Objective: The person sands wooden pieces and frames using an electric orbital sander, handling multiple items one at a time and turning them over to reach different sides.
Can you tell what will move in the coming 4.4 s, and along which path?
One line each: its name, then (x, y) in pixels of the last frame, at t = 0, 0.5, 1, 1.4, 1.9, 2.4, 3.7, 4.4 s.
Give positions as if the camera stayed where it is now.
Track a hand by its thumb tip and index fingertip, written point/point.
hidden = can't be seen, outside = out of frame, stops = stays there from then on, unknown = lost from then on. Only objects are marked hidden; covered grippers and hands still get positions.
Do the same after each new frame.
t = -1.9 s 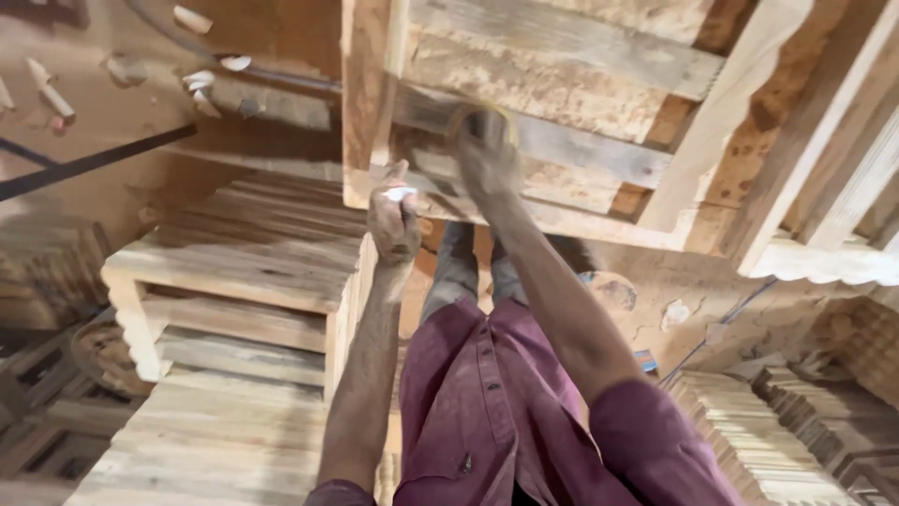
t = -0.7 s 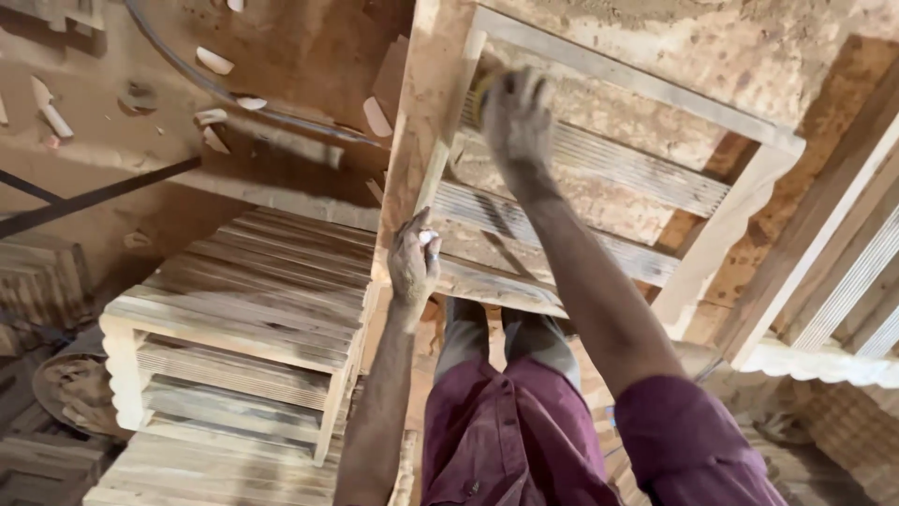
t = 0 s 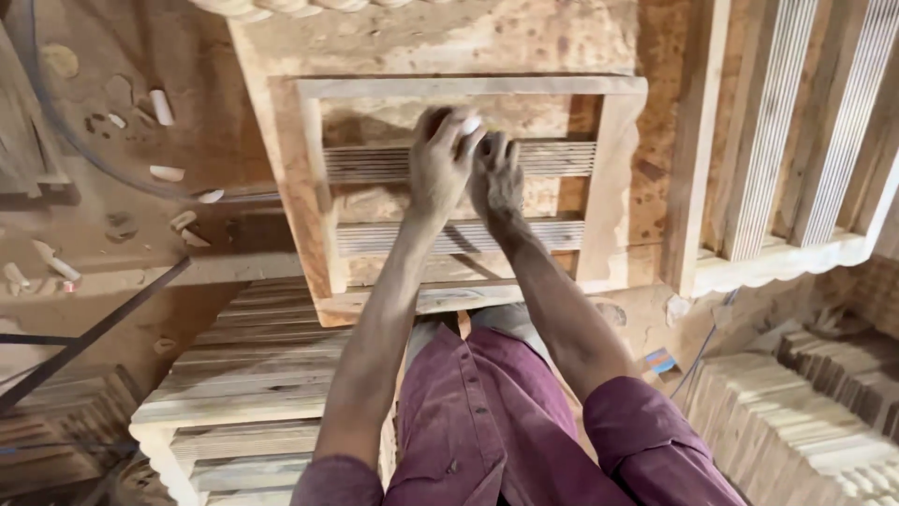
black and yellow orbital sander: (493, 149) (565, 181) (414, 157) (522, 164) (703, 269) (491, 199) (492, 207) (483, 210)
slatted wooden frame: (464, 197) (464, 197) (498, 212) (462, 204) (554, 255) (734, 196) (652, 252) (620, 255)
small white glue bottle: (471, 125) outside (623, 5) (629, 16) (635, 29) stops
left hand: (479, 131)/(470, 114) (535, 82)/(534, 49) (459, 316)/(459, 292) (440, 294)/(434, 279) (465, 290)/(458, 282) (520, 186)/(482, 191) (526, 218)/(486, 216) (455, 238)/(419, 243)
right hand: (478, 167)/(481, 144) (563, 177)/(575, 163) (401, 159)/(386, 136) (508, 177)/(531, 142) (682, 275)/(747, 282) (481, 206)/(502, 191) (488, 211)/(502, 198) (478, 219)/(497, 200)

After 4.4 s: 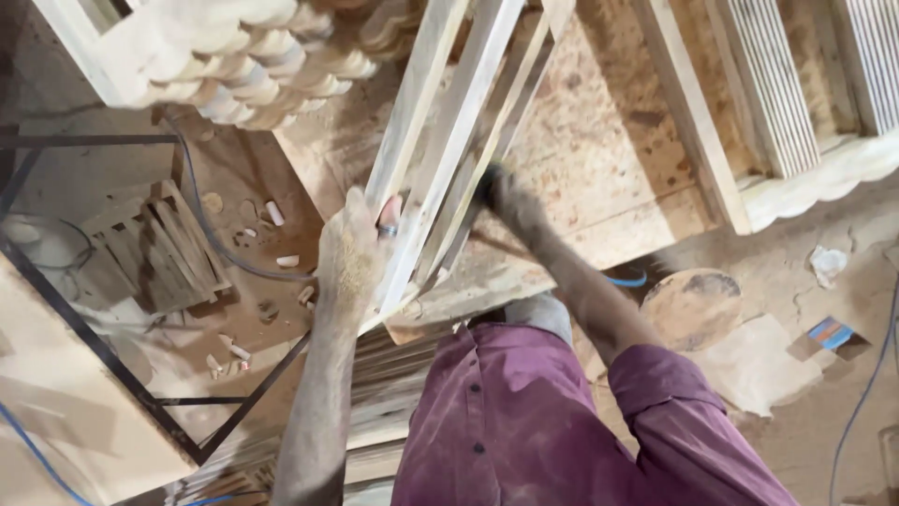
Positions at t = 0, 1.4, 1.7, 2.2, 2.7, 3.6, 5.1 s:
black and yellow orbital sander: (492, 186) (499, 142) (495, 131) (491, 176) (450, 176) (543, 11) (414, 217)
slatted wooden frame: (449, 141) (490, 112) (471, 141) (472, 144) (455, 92) (458, 95) (458, 115)
left hand: (397, 199)/(372, 215) (466, 196)/(426, 192) (465, 179)/(431, 183) (478, 151)/(443, 143) (436, 119)/(400, 118) (413, 151)/(387, 135) (438, 99)/(440, 84)
right hand: (491, 196)/(502, 172) (484, 135)/(496, 121) (480, 122)/(498, 102) (455, 182)/(473, 166) (455, 193)/(466, 162) (533, 20)/outside (409, 229)/(430, 188)

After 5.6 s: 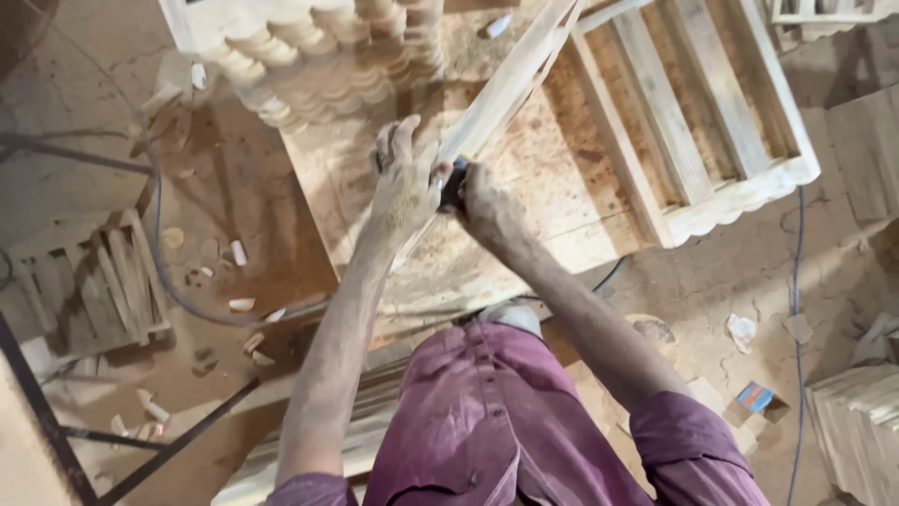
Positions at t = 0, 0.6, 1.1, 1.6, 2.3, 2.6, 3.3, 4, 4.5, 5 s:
black and yellow orbital sander: (455, 186) (552, 100) outside outside outside (500, 45) (482, 75) (456, 139) (407, 255) (362, 313)
slatted wooden frame: (471, 134) (461, 152) (466, 139) (470, 139) (459, 148) (463, 146) (459, 143) (455, 179) (476, 151) (473, 171)
left hand: (445, 169)/(438, 138) (434, 196)/(412, 173) (448, 190)/(424, 192) (449, 197)/(426, 178) (444, 207)/(437, 187) (451, 196)/(439, 187) (460, 179)/(443, 165) (434, 285)/(419, 273) (439, 291)/(429, 290) (448, 292)/(434, 280)
right hand: (447, 206)/(473, 174) (543, 118)/(583, 84) outside outside outside (486, 17)/(497, 12) (473, 48)/(484, 38) (443, 120)/(448, 99) (401, 249)/(401, 232) (357, 324)/(355, 308)

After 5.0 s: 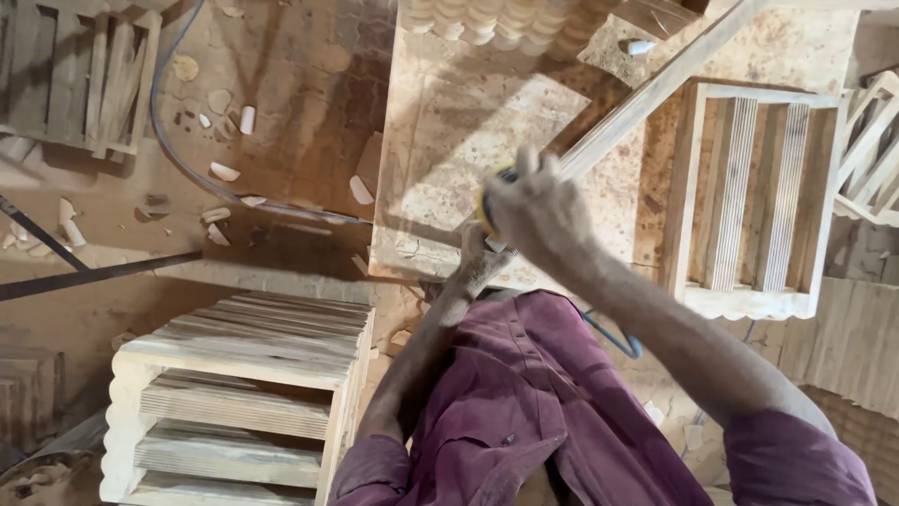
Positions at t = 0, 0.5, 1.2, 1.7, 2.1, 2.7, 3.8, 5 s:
black and yellow orbital sander: (503, 201) (510, 195) (643, 63) (694, 89) (620, 194) (629, 184) (631, 257) (627, 200)
slatted wooden frame: (597, 143) (614, 122) (533, 155) (571, 168) (643, 177) (627, 137) (397, 200) (614, 122)
left hand: (522, 240)/(513, 226) (505, 244)/(514, 212) (457, 245)/(462, 210) (498, 266)/(479, 238) (530, 256)/(502, 242) (514, 217)/(500, 189) (354, 217)/(363, 209) (575, 169)/(596, 121)
right hand: (492, 209)/(499, 194) (504, 205)/(505, 190) (661, 45)/(665, 51) (691, 60)/(689, 68) (613, 168)/(617, 166) (615, 204)/(647, 167) (615, 268)/(668, 253) (615, 206)/(652, 195)

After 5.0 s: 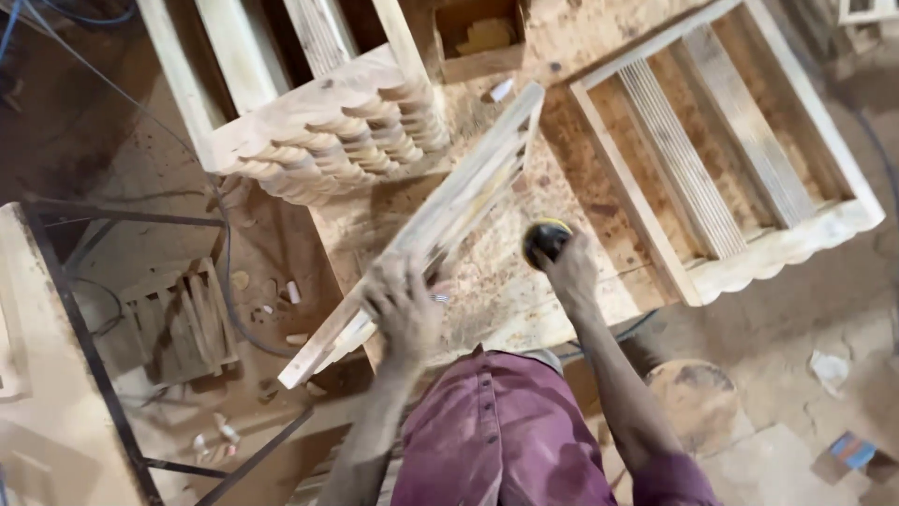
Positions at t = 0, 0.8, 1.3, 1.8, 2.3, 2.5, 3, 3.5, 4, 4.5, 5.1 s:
black and yellow orbital sander: (546, 243) (500, 224) (515, 202) (459, 262) (425, 292) (452, 265) (537, 201) (526, 179) (484, 216) (491, 198) (499, 176)
slatted wooden frame: (438, 232) (445, 231) (413, 207) (410, 238) (415, 226) (424, 214) (443, 206) (450, 225) (440, 245) (459, 233) (422, 234)
left hand: (431, 278)/(406, 251) (415, 265)/(386, 270) (407, 229)/(379, 226) (412, 237)/(379, 225) (410, 215)/(385, 225) (405, 209)/(378, 219) (406, 225)/(369, 232) (443, 250)/(417, 258) (454, 245)/(426, 240) (476, 213)/(443, 198) (407, 256)/(383, 240)
right hand: (536, 254)/(569, 228) (506, 205)/(487, 199) (504, 216)/(523, 200) (449, 259)/(467, 251) (423, 304)/(433, 272) (444, 281)/(461, 248) (523, 212)/(551, 193) (519, 183)/(552, 155) (454, 217)/(464, 205) (427, 295)/(442, 273) (486, 186)/(516, 169)

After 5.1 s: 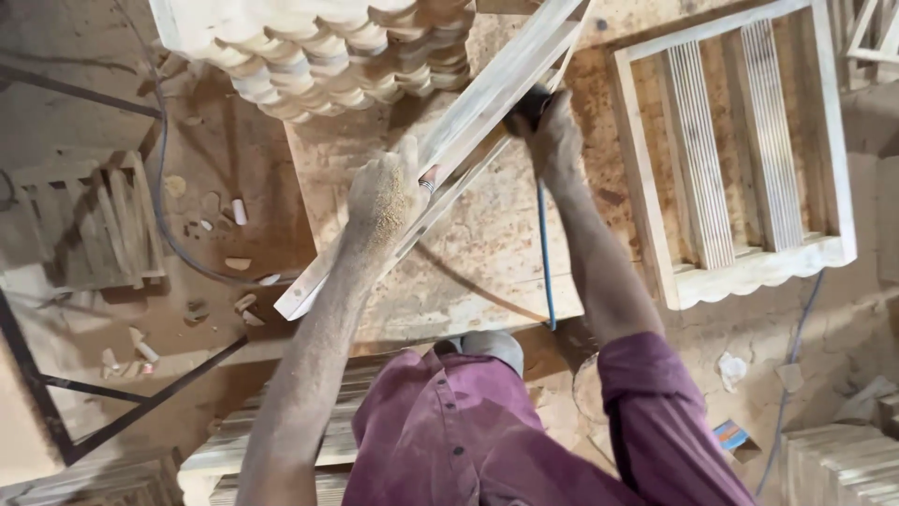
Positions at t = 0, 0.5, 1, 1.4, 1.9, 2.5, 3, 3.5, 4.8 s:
black and yellow orbital sander: (532, 108) (573, 123) (543, 89) (500, 149) (414, 218) (587, 126) (685, 268) (887, 257) (657, 63)
slatted wooden frame: (457, 148) (461, 152) (468, 156) (473, 159) (462, 142) (471, 187) (515, 196) (576, 227) (534, 174)
left hand: (435, 171)/(410, 149) (460, 167)/(426, 151) (468, 143)/(447, 121) (501, 109)/(492, 89) (459, 106)/(454, 106) (455, 172)/(433, 183) (574, 179)/(552, 166) (438, 278)/(395, 231) (440, 238)/(423, 204)
right hand: (515, 118)/(552, 103) (559, 134)/(601, 104) (538, 85)/(580, 36) (496, 145)/(521, 114) (392, 240)/(415, 200) (577, 140)/(618, 122) (669, 284)/(721, 284) outside (655, 22)/outside

